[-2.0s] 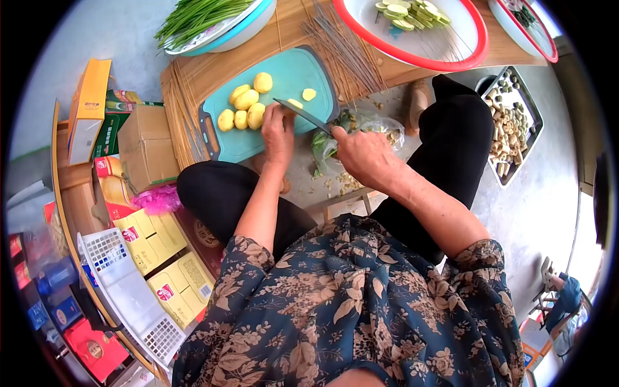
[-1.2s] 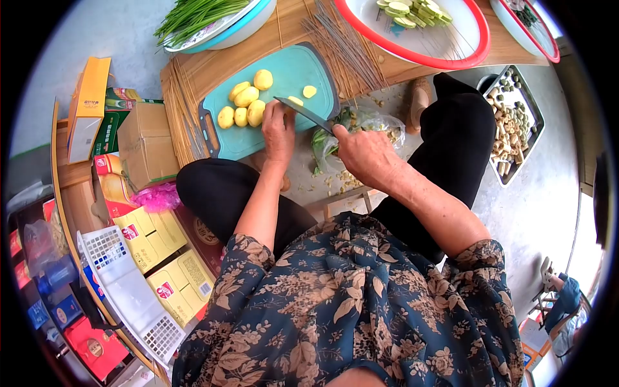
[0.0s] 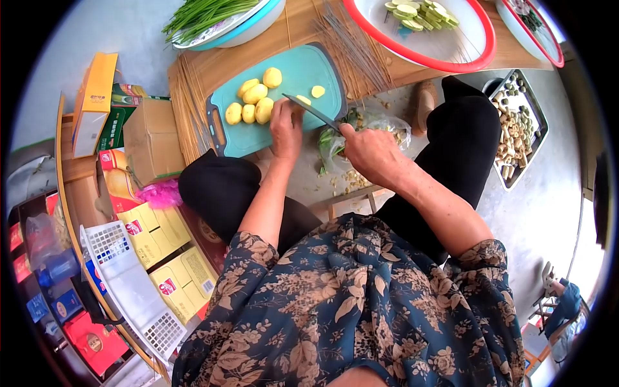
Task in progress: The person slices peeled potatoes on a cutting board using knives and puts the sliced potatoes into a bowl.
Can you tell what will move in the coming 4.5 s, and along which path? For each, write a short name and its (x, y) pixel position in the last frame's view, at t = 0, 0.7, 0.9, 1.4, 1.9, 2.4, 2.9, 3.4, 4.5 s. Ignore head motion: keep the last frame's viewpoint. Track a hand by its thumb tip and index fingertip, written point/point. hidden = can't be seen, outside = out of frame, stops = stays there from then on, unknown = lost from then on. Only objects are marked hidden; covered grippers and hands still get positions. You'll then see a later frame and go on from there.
cleaver with wooden handle: (317, 113) (316, 112) (315, 111) (311, 109) (305, 104) (312, 111) (314, 114) (314, 113) (298, 102)
right hand: (351, 145)/(352, 136) (351, 142)/(352, 136) (349, 141)/(350, 135) (345, 136)/(345, 130) (328, 125)/(331, 124) (345, 139)/(345, 132) (347, 142)/(349, 136) (347, 142)/(349, 136) (323, 126)/(325, 123)

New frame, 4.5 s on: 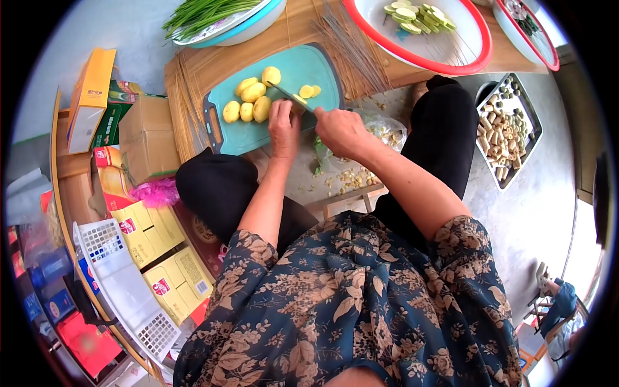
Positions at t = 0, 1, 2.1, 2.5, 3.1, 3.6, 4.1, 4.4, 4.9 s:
cleaver with wooden handle: (297, 101) (324, 89) (337, 82) (343, 78) (334, 90) (310, 110) stops
potato slice: (300, 99) hidden (275, 99) (290, 88) (297, 67) stops
left hand: (296, 114)/(293, 103) (275, 90)/(285, 84) (263, 95)/(276, 90) (284, 81)/(284, 81) (296, 113)/(290, 105) stops
right hand: (321, 125)/(324, 122) (346, 105)/(339, 111) (360, 98)/(356, 101) (362, 97)/(357, 99) (358, 116)/(354, 108) (348, 138)/(345, 129) (350, 140)/(348, 133) (351, 141)/(349, 136) (349, 142)/(344, 127)

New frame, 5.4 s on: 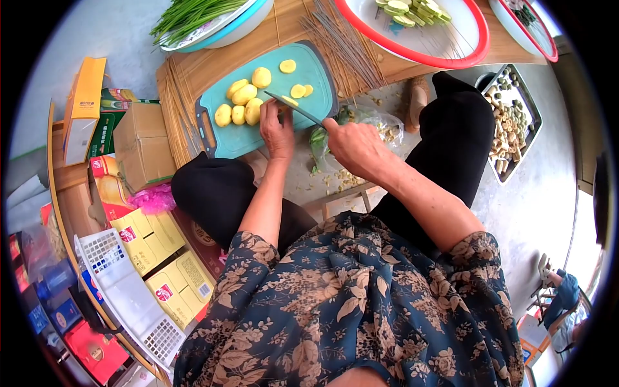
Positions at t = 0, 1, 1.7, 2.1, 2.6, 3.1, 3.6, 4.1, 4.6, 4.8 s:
cleaver with wooden handle: (301, 111) (306, 113) (306, 117) (301, 114) (291, 107) (300, 115) (304, 116) (303, 116) (294, 111) (287, 107)
right hand: (337, 136)/(335, 130) (343, 140)/(341, 130) (341, 146)/(344, 138) (336, 138)/(336, 133) (323, 129)/(324, 126) (340, 141)/(341, 139) (344, 144)/(345, 141) (342, 144)/(344, 140) (329, 134)/(330, 129) (320, 126)/(321, 124)

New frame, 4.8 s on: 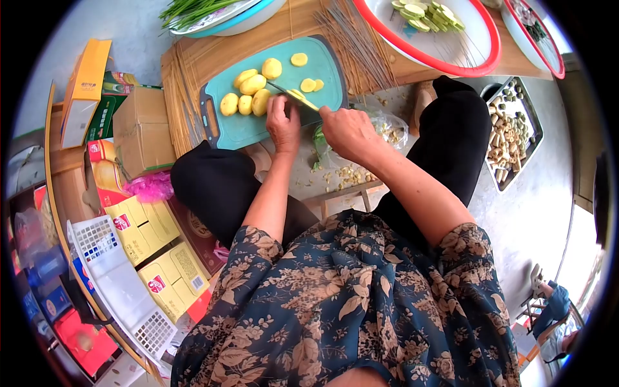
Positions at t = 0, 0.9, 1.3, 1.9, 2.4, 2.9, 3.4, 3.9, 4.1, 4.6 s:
cleaver with wooden handle: (298, 100) (314, 109) (315, 111) (311, 109) (300, 105) (307, 101) (310, 104) (309, 105) (309, 105) (304, 104)
right hand: (330, 122)/(331, 119) (352, 136)/(350, 131) (354, 139)/(353, 134) (346, 134)/(345, 129) (331, 123)/(331, 120) (342, 125)/(342, 122) (346, 134)/(348, 130) (346, 135)/(347, 130) (346, 131)/(345, 126) (340, 130)/(342, 127)

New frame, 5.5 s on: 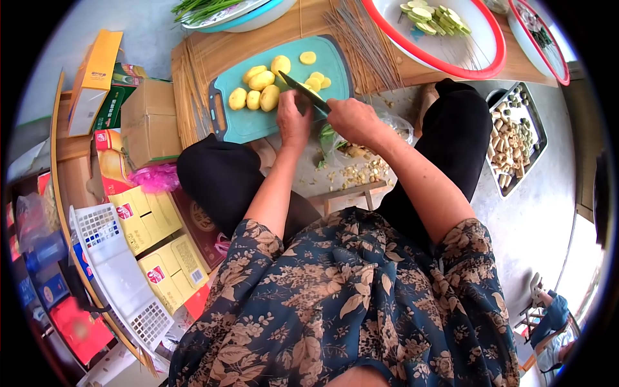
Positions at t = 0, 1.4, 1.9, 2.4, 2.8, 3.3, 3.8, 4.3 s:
cleaver with wooden handle: (309, 94) (317, 90) (324, 96) (342, 114) (340, 119) (374, 103) (354, 105) (331, 111)
left hand: (311, 102)/(300, 95) (295, 132)/(297, 125) (326, 118)/(329, 107) (312, 94)/(310, 85) (309, 83)/(311, 75) (327, 62)/(319, 55) (325, 103)/(302, 83) (329, 86)/(313, 70)
right hand: (333, 114)/(334, 114) (352, 114)/(342, 97) (359, 117)/(349, 102) (374, 130)/(365, 121) (372, 133)/(364, 125) (395, 125)/(388, 124) (369, 128)/(366, 126) (343, 130)/(339, 129)

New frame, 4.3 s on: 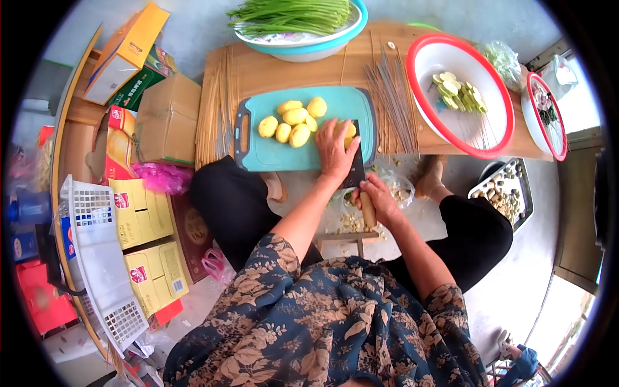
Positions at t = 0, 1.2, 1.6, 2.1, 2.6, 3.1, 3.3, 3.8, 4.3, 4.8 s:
cleaver with wooden handle: (354, 163) (323, 55) (395, 101) (400, 148) (400, 146) (394, 146) (393, 148) (384, 151) (382, 154) (380, 156)
peeled potato: (311, 123) (311, 123) (311, 123) (311, 123) (306, 83) (300, 34) hidden hidden hidden hidden
round peeled potato: (316, 106) (316, 106) (316, 106) (316, 106) (316, 106) (316, 106) (322, 106) (346, 140) (352, 137) (347, 145)
bunch of potato slices: (347, 134) (296, 27) (298, 35) stops
left hand: (358, 140)/(348, 121) (307, 24)/(311, 14) (318, 83)/(316, 76) (329, 113)/(324, 96) (314, 124)/(314, 121) (299, 42)/(301, 31) (327, 104)/(323, 93) (335, 143)/(342, 132) (356, 149)/(348, 130) (349, 157)/(354, 147)
right hand: (361, 183)/(357, 180) (339, 67)/(337, 70) (396, 127)/(394, 127) (400, 173)/(399, 175) (401, 170)/(399, 171) (396, 172)/(393, 172) (395, 173)/(393, 173) (388, 178)/(386, 178) (386, 179)/(386, 178) (384, 181)/(382, 179)

